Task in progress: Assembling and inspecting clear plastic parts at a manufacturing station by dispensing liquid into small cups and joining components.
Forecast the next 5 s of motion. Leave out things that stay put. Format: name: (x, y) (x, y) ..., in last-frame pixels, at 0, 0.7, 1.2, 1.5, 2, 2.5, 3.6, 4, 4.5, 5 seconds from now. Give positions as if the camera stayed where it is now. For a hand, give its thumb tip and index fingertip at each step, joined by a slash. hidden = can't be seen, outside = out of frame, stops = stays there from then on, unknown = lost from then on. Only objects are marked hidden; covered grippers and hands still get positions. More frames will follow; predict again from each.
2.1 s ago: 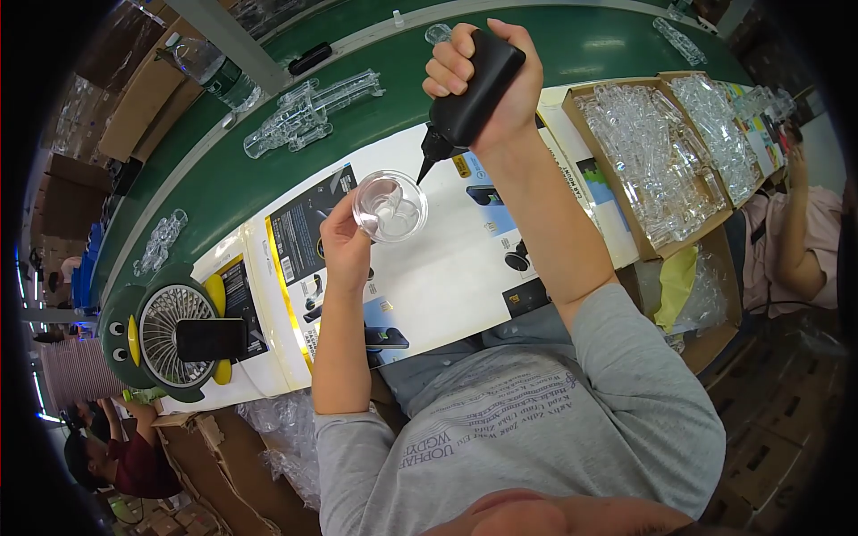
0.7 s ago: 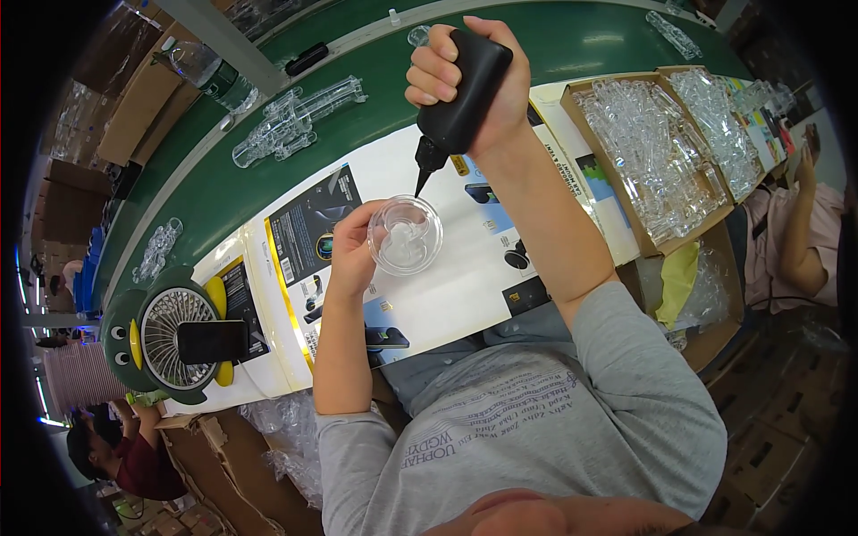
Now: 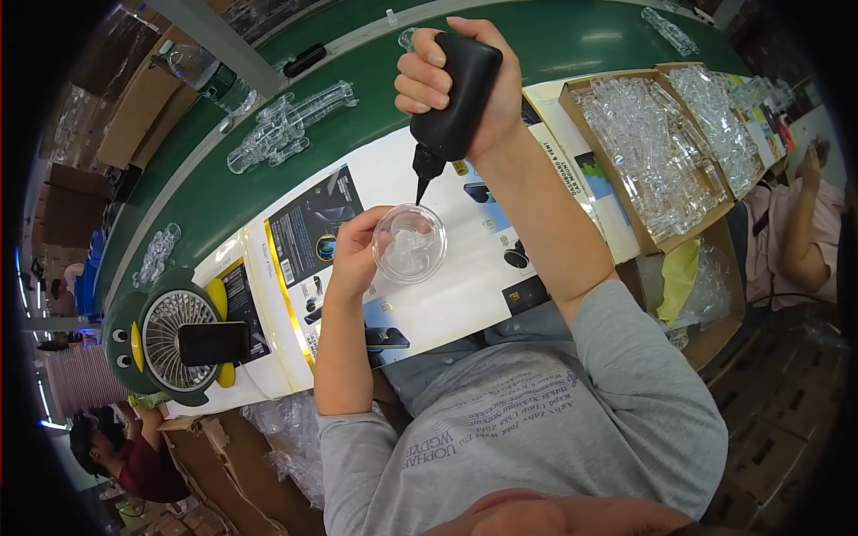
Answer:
black glue bottle: (452, 105) (438, 119) (430, 129) (423, 137) (416, 141) (421, 100) (497, 122) stops
clear plastic cup-shaped part: (409, 244) (420, 265) (427, 270) (429, 272) (432, 274) (420, 251) (382, 153) (416, 61) (389, 175) (394, 219)
large clear plastic body with side tubes: (409, 40) (409, 40) (409, 40) (409, 40) (409, 40) (409, 40) (409, 40) (373, 81) (302, 165) (258, 257)
left hand: (394, 238)/(401, 213) (405, 256)/(423, 235) (413, 256)/(426, 244) (416, 259)/(432, 246) (422, 261)/(439, 247) (413, 244)/(427, 232) (346, 186)/(328, 162) (335, 183)/(333, 172) (312, 179)/(328, 167) (232, 230)/(250, 204)
right hand: (459, 22)/(453, 62) (424, 37)/(432, 81) (409, 46)/(421, 93) (399, 53)/(411, 101) (391, 59)/(405, 107) (445, 17)/(414, 60) (377, 195)/(373, 170) (399, 57)/(391, 62) (390, 205)/(380, 177) (401, 251)/(387, 211)

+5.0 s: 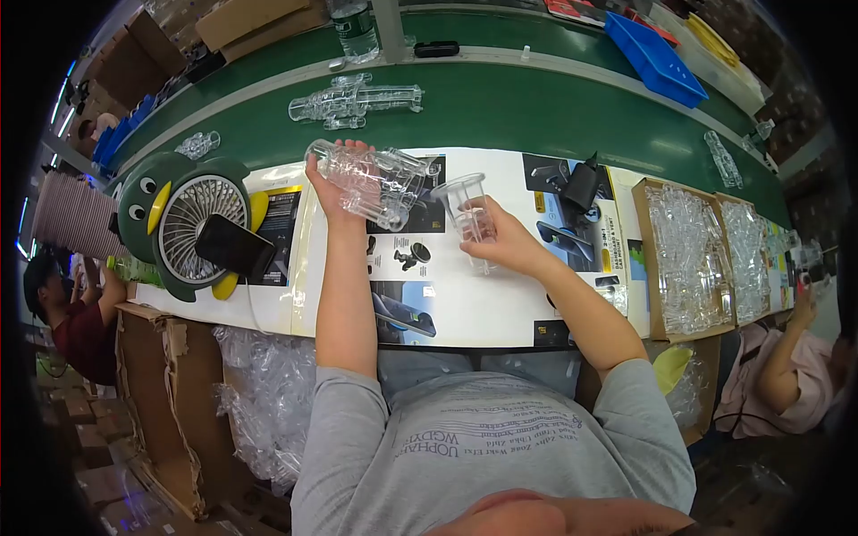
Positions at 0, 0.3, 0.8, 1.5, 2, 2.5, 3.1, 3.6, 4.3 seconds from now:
clear plastic cup-shaped part: (469, 220) (469, 246) (466, 253) (469, 254) (474, 254) (477, 242) (475, 253) (511, 276) (508, 269)
large clear plastic body with side tubes: (371, 182) (387, 188) (390, 191) (393, 191) (399, 191) (466, 205) (439, 222) (466, 161) (457, 158)
left hand: (313, 154)/(342, 142) (316, 152)/(352, 135) (318, 155)/(357, 136) (316, 154)/(358, 135) (325, 153)/(360, 136) (387, 224)/(363, 143) (328, 240)/(363, 166) (423, 135)/(394, 94) (425, 119)/(413, 108)
right hand: (465, 249)/(465, 211) (461, 261)/(446, 244) (455, 258)/(442, 255) (456, 260)/(441, 258) (458, 267)/(442, 254) (462, 264)/(465, 220) (454, 276)/(459, 232) (492, 281)/(451, 264) (490, 231)/(454, 250)

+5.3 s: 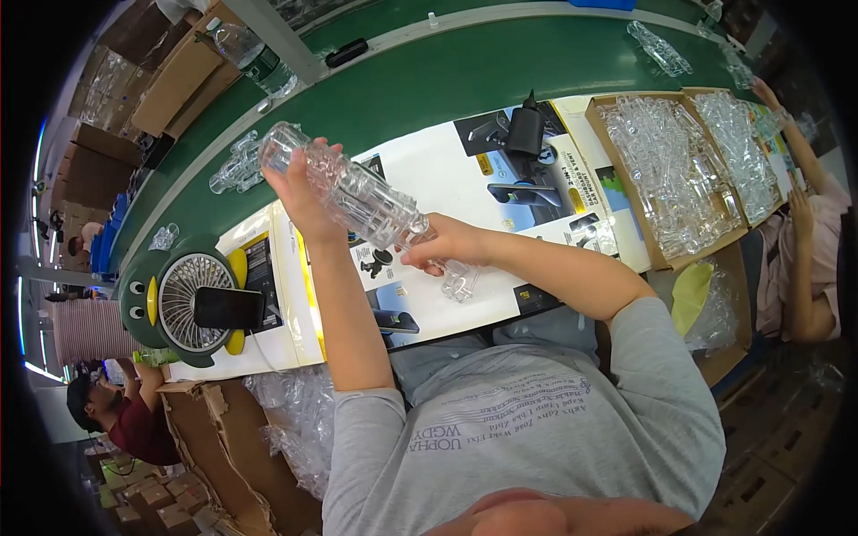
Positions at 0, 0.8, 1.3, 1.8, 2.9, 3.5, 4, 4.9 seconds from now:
clear plastic cup-shaped part: (440, 257) (509, 67) (527, 61) (470, 84) stops
large clear plastic body with side tubes: (346, 188) (442, 81) (467, 71) (425, 85) stops
left hand: (299, 150)/(280, 140) (366, 167)/(349, 154) (369, 167)/(353, 156) (348, 182)/(342, 166) (294, 410)/(297, 412) (329, 415)/(340, 418) (288, 431)/(286, 435) (306, 410)/(310, 413)
right hand: (404, 262)/(403, 256) (495, 92)/(490, 59) (531, 62)/(515, 47) (527, 151)/(504, 143) (451, 336)/(436, 338) (367, 408)/(362, 402) (356, 390)/(350, 388) (343, 420)/(323, 409)

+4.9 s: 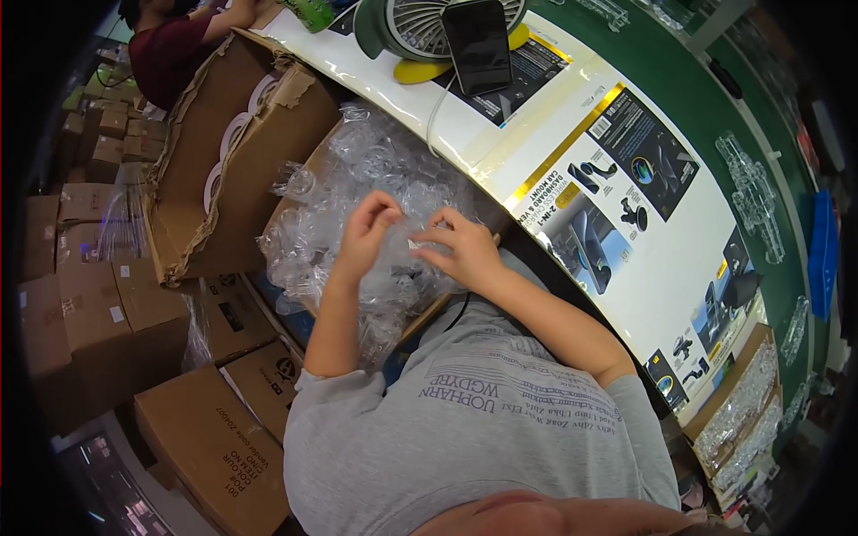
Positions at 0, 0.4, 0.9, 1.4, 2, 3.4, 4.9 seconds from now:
left hand: (395, 207)/(394, 212) (407, 205)/(409, 208) (337, 232)/(349, 221) (321, 202)/(319, 196) (342, 181)/(340, 186) (344, 220)/(347, 212) (333, 193)/(339, 190)
right hand: (420, 257)/(417, 227) (423, 273)/(426, 263) (444, 232)/(450, 228) (456, 221)/(462, 224) (450, 248)/(454, 246) (420, 235)/(435, 234) (376, 222)/(383, 211)

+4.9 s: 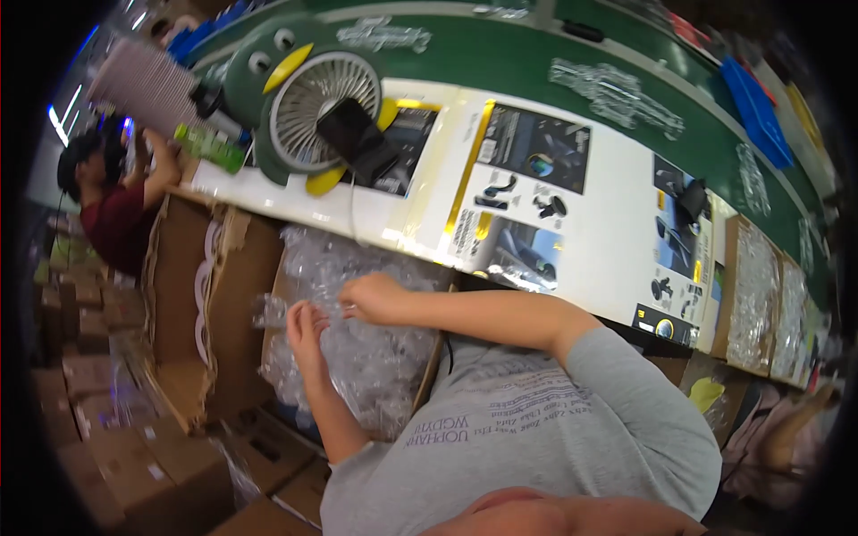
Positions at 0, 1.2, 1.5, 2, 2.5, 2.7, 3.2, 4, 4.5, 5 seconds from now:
black glue bottle: (690, 201) (690, 201) (690, 201) (690, 201) (690, 201) (690, 201) (690, 201) (684, 198) (759, 154) (775, 196)
clear plastic bag: (355, 315) (510, 304) (663, 389) (682, 348) hidden hidden hidden hidden hidden hidden
clear plastic cup-shaped part: hidden hidden hidden hidden hidden hidden (603, 168) (615, 167) (635, 116) (660, 142)
left hand: (303, 309)/(307, 305) (370, 314)/(357, 295) (376, 314)/(371, 280) (380, 279)/(385, 246) (491, 235)/(498, 196) (545, 219)/(554, 181) (614, 157)/(609, 125) (627, 186)/(621, 152) (656, 135)/(650, 98) (675, 183)/(662, 137)
right hand: (347, 320)/(349, 308) (579, 287)/(609, 290) (698, 377)/(713, 368) (687, 347)/(702, 348) (624, 365)/(627, 357) (637, 348)/(638, 342) (699, 395)/(698, 398) (688, 198)/(685, 184) (784, 156)/(779, 141) (815, 202)/(801, 182)

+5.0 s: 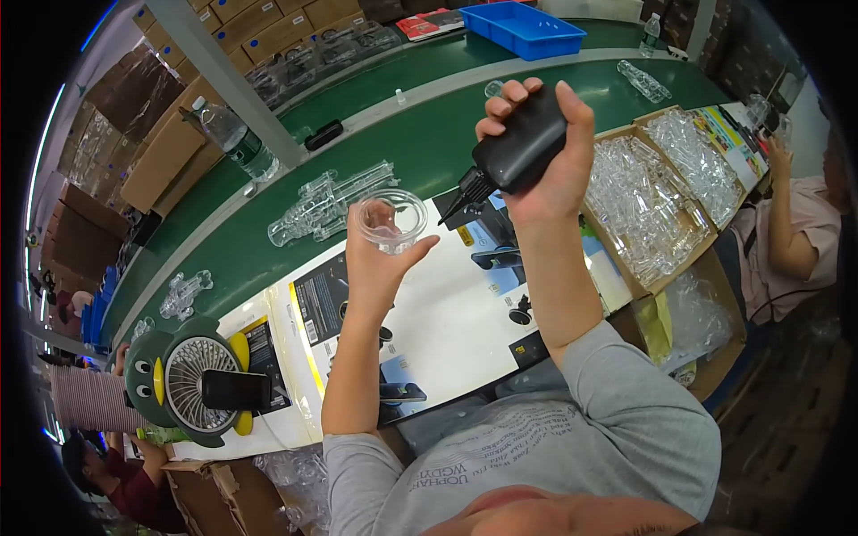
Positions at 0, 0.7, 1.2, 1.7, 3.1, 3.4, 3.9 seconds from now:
black glue bottle: (517, 145) (515, 189) (516, 186) (519, 181) (537, 159) stops
clear plastic cup-shaped part: (390, 222) (399, 243) (403, 248) (404, 251) (412, 247) stops
left hand: (433, 240)/(390, 213) (430, 236)/(404, 211) (431, 239)/(406, 214) (432, 244)/(405, 217) (442, 270)/(406, 225) (435, 274)/(392, 216) (410, 260)/(393, 210)
right hand: (566, 84)/(534, 86) (562, 131)/(538, 113) (564, 124)/(537, 111) (568, 122)/(542, 107) (581, 94)/(563, 93) stops

